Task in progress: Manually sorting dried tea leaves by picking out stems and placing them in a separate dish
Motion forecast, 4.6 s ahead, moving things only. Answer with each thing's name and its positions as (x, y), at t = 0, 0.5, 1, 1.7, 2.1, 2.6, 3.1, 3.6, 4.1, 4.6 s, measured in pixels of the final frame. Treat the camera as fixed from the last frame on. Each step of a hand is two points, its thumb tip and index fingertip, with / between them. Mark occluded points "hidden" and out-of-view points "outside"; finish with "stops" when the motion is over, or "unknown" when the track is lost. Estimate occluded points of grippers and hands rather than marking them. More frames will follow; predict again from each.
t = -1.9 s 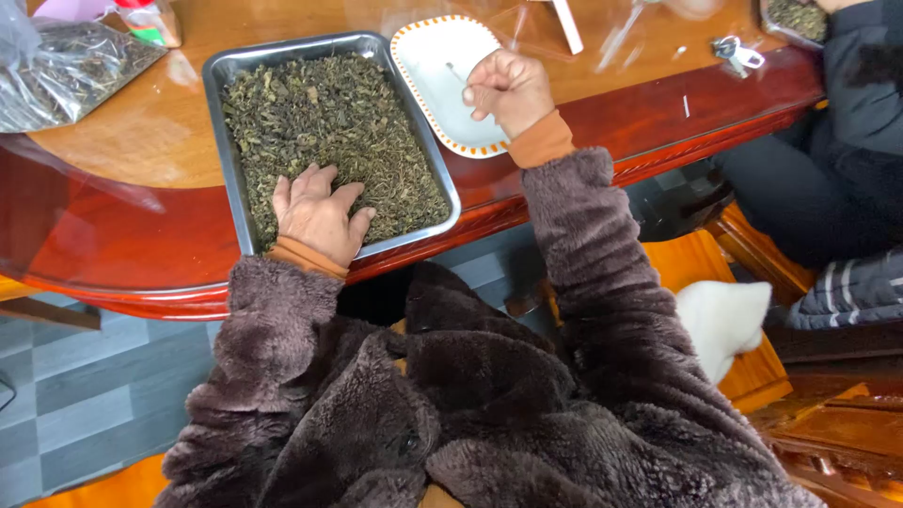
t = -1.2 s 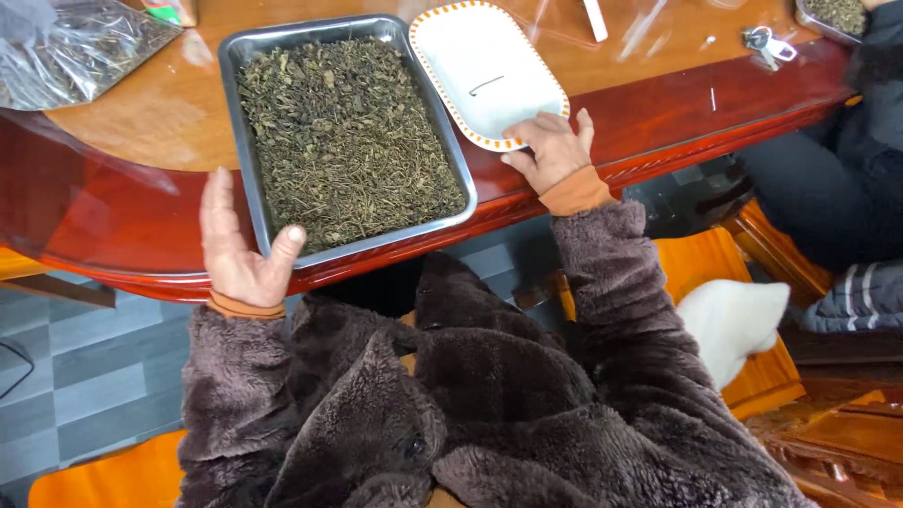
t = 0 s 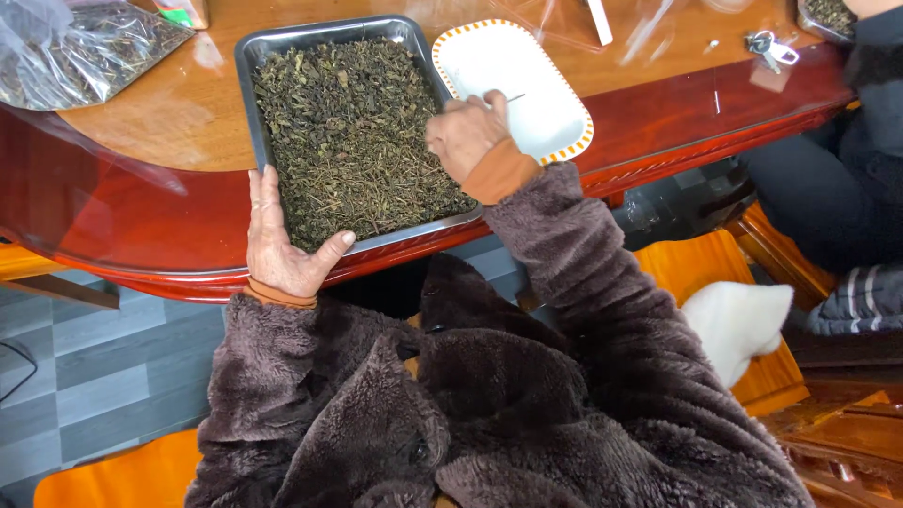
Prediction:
short crooked tea stem: hidden hidden (416, 128) (484, 118) (519, 113) stops
left hand: (351, 237)/(266, 169) (354, 237)/(272, 171) (355, 237)/(274, 169) (345, 232)/(269, 171) (347, 234)/(268, 170) (349, 234)/(270, 170) (345, 234)/(272, 171) (315, 206)/(304, 201) (326, 211)/(314, 201) (323, 195)/(313, 188)
right hand: (440, 143)/(436, 162) (417, 142)/(419, 152) (418, 133)/(414, 133) (494, 111)/(489, 114) (383, 169)/(377, 171) (405, 170)/(439, 178) (413, 135)/(434, 156) (460, 107)/(472, 121) (493, 125)/(498, 137) (409, 156)/(431, 160)

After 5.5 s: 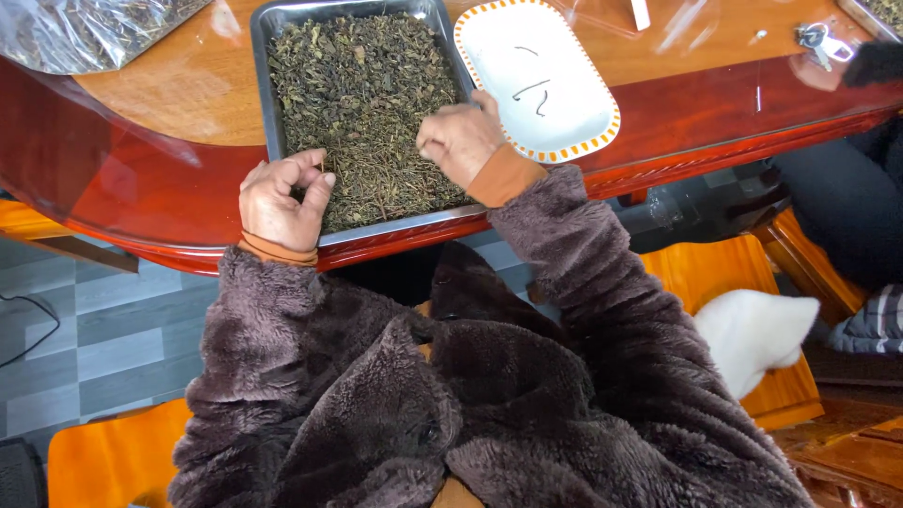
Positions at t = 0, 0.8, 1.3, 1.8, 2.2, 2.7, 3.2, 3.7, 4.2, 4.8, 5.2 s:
white dish with orange-striped rim: (536, 80) (536, 80) (536, 80) (536, 80) (536, 80) (536, 80) (536, 80) (536, 80) (539, 77) (529, 78) (356, 198)
small bunch of brown tea stems: hidden hidden hidden hidden hidden hidden (374, 184) hidden hidden (331, 139) (307, 154)
left hand: (329, 175)/(325, 161) (387, 165)/(366, 99) (399, 153)/(374, 97) (353, 175)/(351, 180) (373, 199)/(396, 208) (380, 208)/(381, 205) (380, 183)/(378, 183) (368, 167)/(366, 151) (369, 162)/(366, 154) (342, 144)/(338, 122) (303, 149)/(280, 101)
right hand: (421, 146)/(420, 150) (396, 158)/(392, 154) (437, 117)/(435, 123) (484, 119)/(479, 130) (428, 174)/(415, 186) (412, 182)/(415, 186) (466, 97)/(479, 97) (599, 88)/(620, 77) (594, 111)/(602, 94) (601, 121)/(614, 77) (457, 200)/(451, 158)

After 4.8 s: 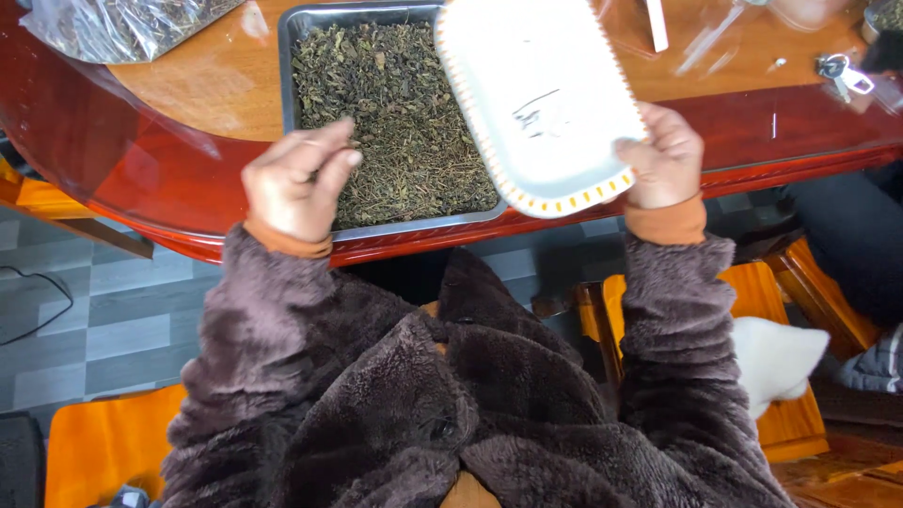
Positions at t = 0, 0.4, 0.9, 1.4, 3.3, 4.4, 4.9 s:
white dish with orange-striped rim: (540, 96) (365, 201) (301, 210) (134, 209) (219, 140) stops
small bunch of brown tea stems: (347, 143) (325, 153) (239, 139) stops
left hand: (356, 148)/(355, 127) (319, 151)/(301, 104) (275, 281)/(208, 205) (139, 276)/(83, 232) (323, 229)/(328, 221) (344, 232)/(345, 227) (344, 233)/(346, 228)
right hand: (611, 140)/(627, 99) (464, 208)/(461, 168) (409, 227)/(408, 183) (500, 146)/(514, 112) (486, 158)/(475, 155) (457, 152)/(447, 148) (439, 142)/(442, 146)

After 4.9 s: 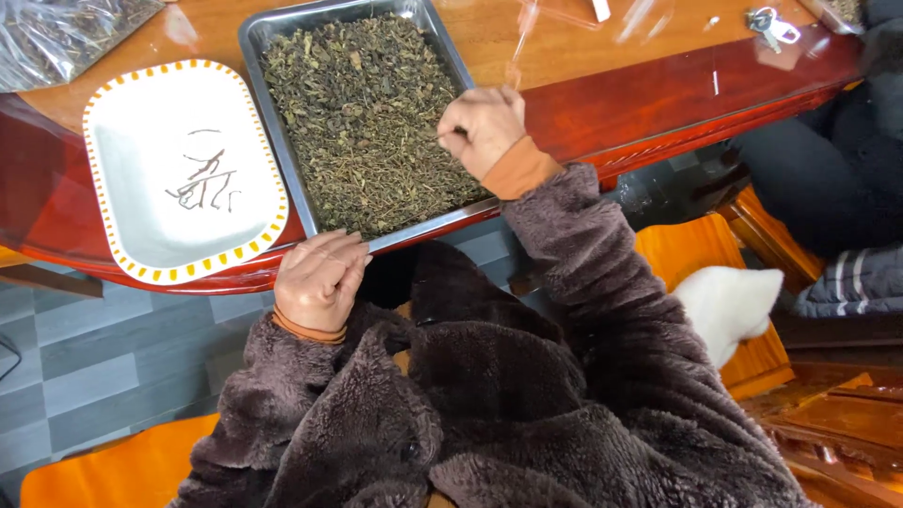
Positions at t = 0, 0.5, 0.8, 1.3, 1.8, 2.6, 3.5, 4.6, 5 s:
left hand: (365, 253)/(366, 248) (363, 254)/(364, 247) (364, 256)/(364, 247) (373, 212)/(367, 185) (383, 183)/(370, 191) (187, 190)/(189, 192) (389, 198)/(387, 182) (357, 156)/(348, 160) (322, 162)/(312, 138)
right hand: (439, 139)/(446, 143) (465, 131)/(468, 130) (450, 120)/(453, 129) (400, 170)/(395, 173) (389, 181)/(391, 177) (456, 158)/(465, 154) (422, 181)/(425, 166) (475, 94)/(475, 86) (453, 146)/(451, 147)

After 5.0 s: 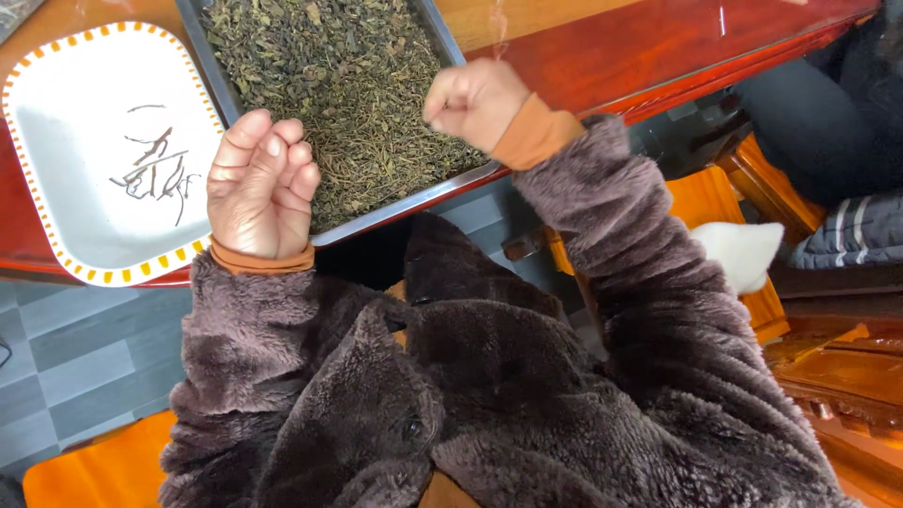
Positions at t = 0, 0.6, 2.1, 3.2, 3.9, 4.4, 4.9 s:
left hand: (278, 143)/(263, 116) (259, 162)/(241, 138) (229, 191)/(208, 175) (309, 139)/(293, 153) (295, 136)/(290, 148) (317, 134)/(305, 135) (338, 107)/(335, 81)
right hand: (427, 115)/(424, 117) (428, 95)/(434, 103) (413, 76)/(417, 78) (417, 102)/(418, 95) (329, 151)/(340, 149) (371, 94)/(375, 107) (407, 83)/(415, 89)

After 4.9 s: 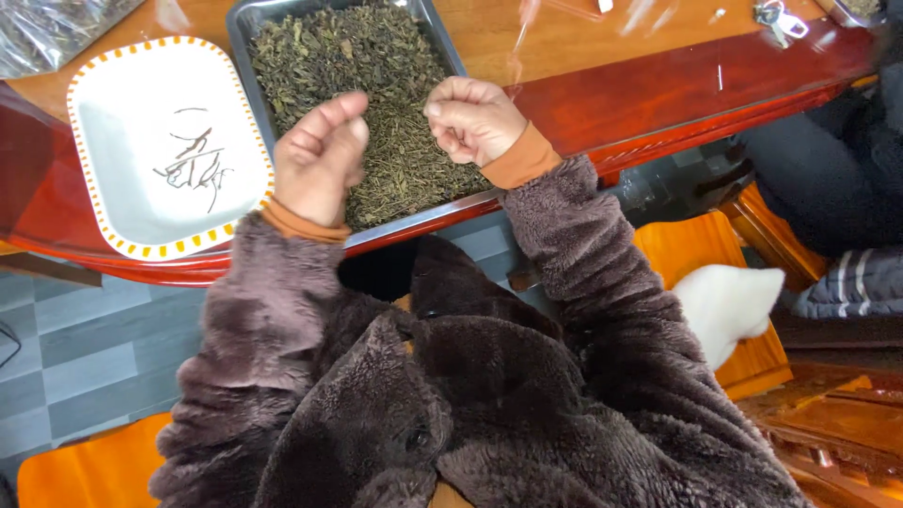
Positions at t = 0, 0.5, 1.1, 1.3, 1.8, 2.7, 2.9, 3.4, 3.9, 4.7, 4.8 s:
left hand: (363, 125)/(362, 103) (344, 96)/(372, 86) (103, 83)/(116, 58) (169, 87)/(16, 60) (378, 183)/(368, 146) (416, 218)/(417, 196) stops
right hand: (426, 108)/(432, 115) (356, 117)/(362, 135) (463, 115)/(459, 109) (439, 120)/(434, 123) (421, 149)/(424, 142) (411, 136)/(415, 144) (418, 112)/(421, 124) (424, 121)/(418, 109) (450, 102)/(433, 93) (425, 114)/(425, 117) (428, 109)/(426, 110)

